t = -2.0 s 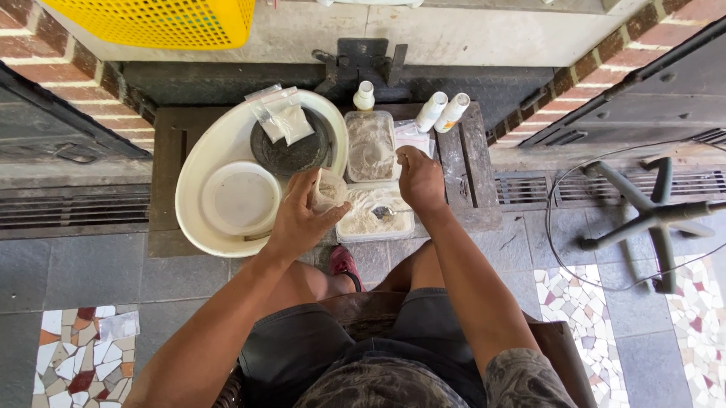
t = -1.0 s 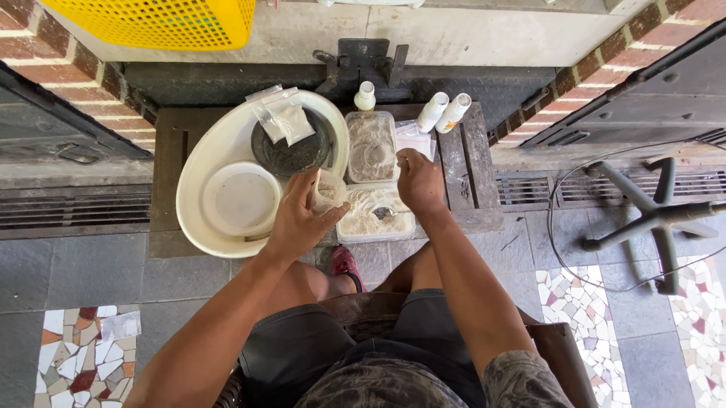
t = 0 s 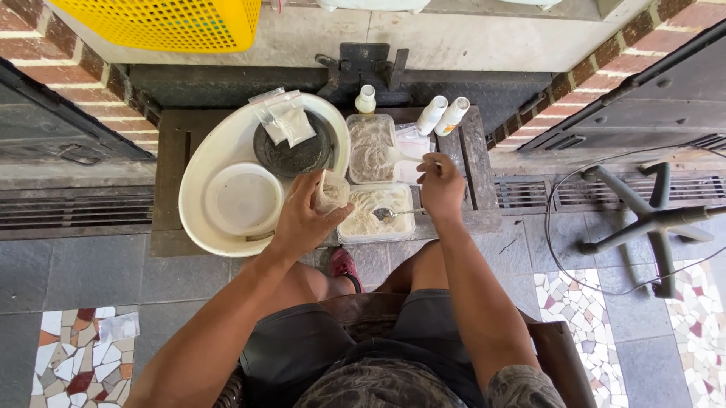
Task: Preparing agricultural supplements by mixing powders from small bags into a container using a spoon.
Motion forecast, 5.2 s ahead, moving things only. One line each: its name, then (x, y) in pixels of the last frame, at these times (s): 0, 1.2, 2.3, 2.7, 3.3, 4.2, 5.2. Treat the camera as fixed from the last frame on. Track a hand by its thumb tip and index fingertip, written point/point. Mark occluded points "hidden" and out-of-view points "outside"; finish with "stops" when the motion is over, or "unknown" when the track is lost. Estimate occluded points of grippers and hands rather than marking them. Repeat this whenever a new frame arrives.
small clear plastic bag of powder: (332, 194) (332, 191) (338, 191) (353, 190) (345, 194) (321, 200) (318, 201)
white plastic spoon: (413, 160) (394, 175) (393, 166) (393, 166) (393, 166) (393, 166) (390, 155)
left hand: (346, 210)/(326, 174) (346, 209)/(325, 174) (357, 212)/(332, 172) (362, 226)/(332, 178) (314, 183)/(356, 193) (306, 171)/(317, 191) (302, 170)/(315, 190)
right hand: (433, 163)/(423, 159) (436, 193)/(419, 190) (351, 198)/(351, 204) (366, 186)/(368, 191) (356, 212)/(360, 217) (398, 175)/(419, 155) (394, 157)/(391, 157)

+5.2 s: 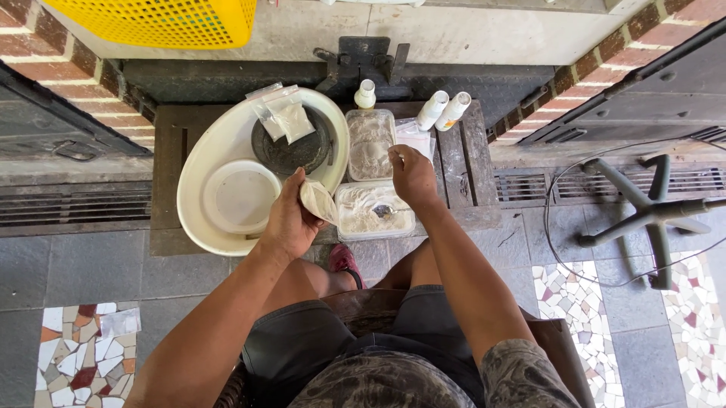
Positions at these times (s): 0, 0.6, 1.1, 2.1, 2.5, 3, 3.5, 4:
small clear plastic bag of powder: (319, 201) (319, 201) (319, 201) (329, 197) (330, 195) (330, 189) stops
white plastic spoon: (390, 153) (393, 157) (400, 156) (398, 210) (392, 207) (381, 210) (387, 162) (395, 160)
right hand: (394, 154)/(391, 154) (401, 155)/(395, 155) (412, 155)/(406, 155) (436, 212)/(423, 211) (422, 210)/(411, 209) (404, 213)/(393, 211) (398, 165)/(392, 160) (408, 159)/(401, 156)

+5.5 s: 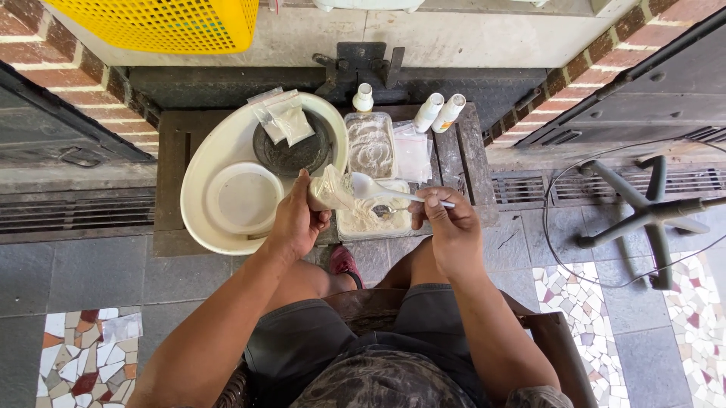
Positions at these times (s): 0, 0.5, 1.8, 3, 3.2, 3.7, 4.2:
white plastic spoon: (397, 194) (389, 197) (382, 161) (408, 162) (415, 162) (411, 193) (396, 193)
right hand: (435, 198)/(422, 198) (417, 203)/(406, 203) (389, 162)/(384, 159) (417, 163)/(412, 160) (428, 163)/(421, 161) (452, 199)/(437, 198) (428, 202)/(416, 201)

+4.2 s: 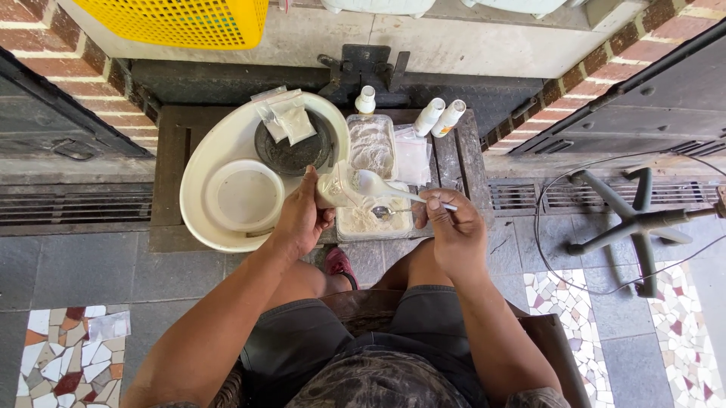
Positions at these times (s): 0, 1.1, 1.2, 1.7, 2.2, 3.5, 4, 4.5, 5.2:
small clear plastic bag of powder: (338, 187) (330, 183) (330, 182) (333, 178) (379, 177) (348, 201) (351, 196) (338, 186) (337, 186)
white plastic spoon: (402, 193) (393, 147) (395, 145) (395, 145) (395, 145) (395, 145) (393, 154) (391, 160) (388, 150)
left hand: (310, 169)/(332, 187) (301, 167)/(321, 185) (301, 167)/(322, 184) (302, 168)/(333, 180) (359, 196)/(340, 176) (359, 219)/(347, 184) (364, 213)/(344, 183) (348, 205)/(329, 178) (349, 208)/(331, 180)
right hand: (432, 202)/(421, 201) (385, 168)/(395, 136) (380, 168)/(387, 146) (350, 184)/(350, 188) (389, 177)/(393, 185) (351, 216)/(351, 200) (374, 177)/(393, 126) (392, 170)/(397, 159) (394, 149)/(392, 146)

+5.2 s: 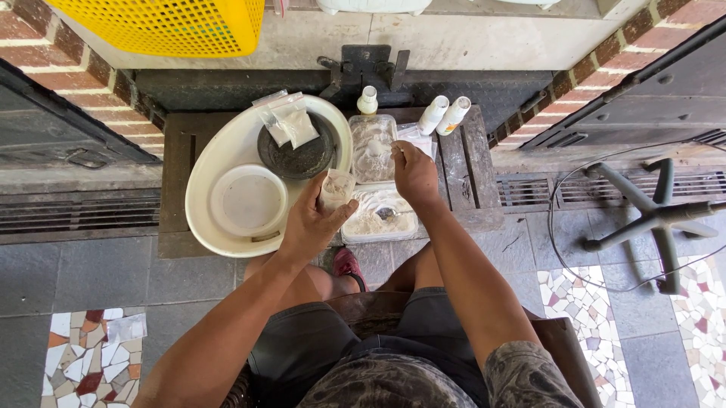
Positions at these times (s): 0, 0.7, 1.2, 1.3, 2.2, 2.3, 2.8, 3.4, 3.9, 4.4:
white plastic spoon: (390, 151) (400, 152) (415, 150) (419, 153) (375, 207) (387, 198) (396, 160) (387, 168) (392, 165) (402, 163)
right hand: (396, 150)/(394, 146) (409, 150)/(404, 147) (435, 149)/(426, 149) (449, 154)/(435, 154) (396, 215)/(387, 214) (417, 207)/(409, 201) (407, 159)/(400, 158) (395, 165)/(390, 164) (408, 163)/(399, 162) (417, 161)/(409, 161)

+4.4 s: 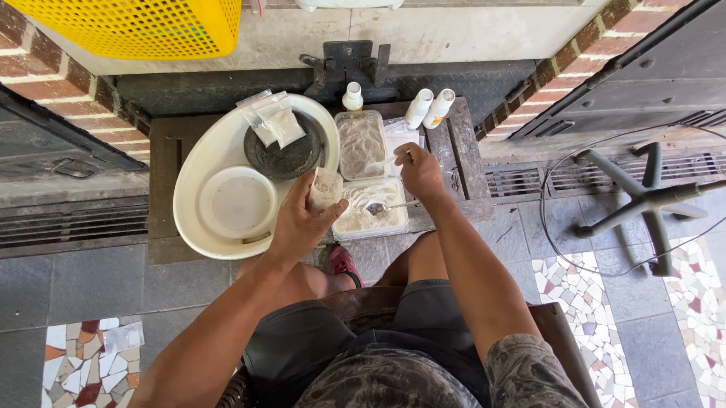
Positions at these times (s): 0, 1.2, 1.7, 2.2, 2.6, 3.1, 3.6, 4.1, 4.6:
white plastic spoon: (390, 158) (394, 149) (392, 151) (400, 149) (404, 174) (364, 195) (390, 150) stops
right hand: (404, 154)/(397, 155) (409, 147)/(403, 146) (408, 146)/(403, 147) (426, 146)/(418, 147) (453, 167)/(433, 172) (387, 195)/(380, 196) (415, 150)/(406, 148) (397, 148)/(391, 150) (399, 150)/(393, 151)

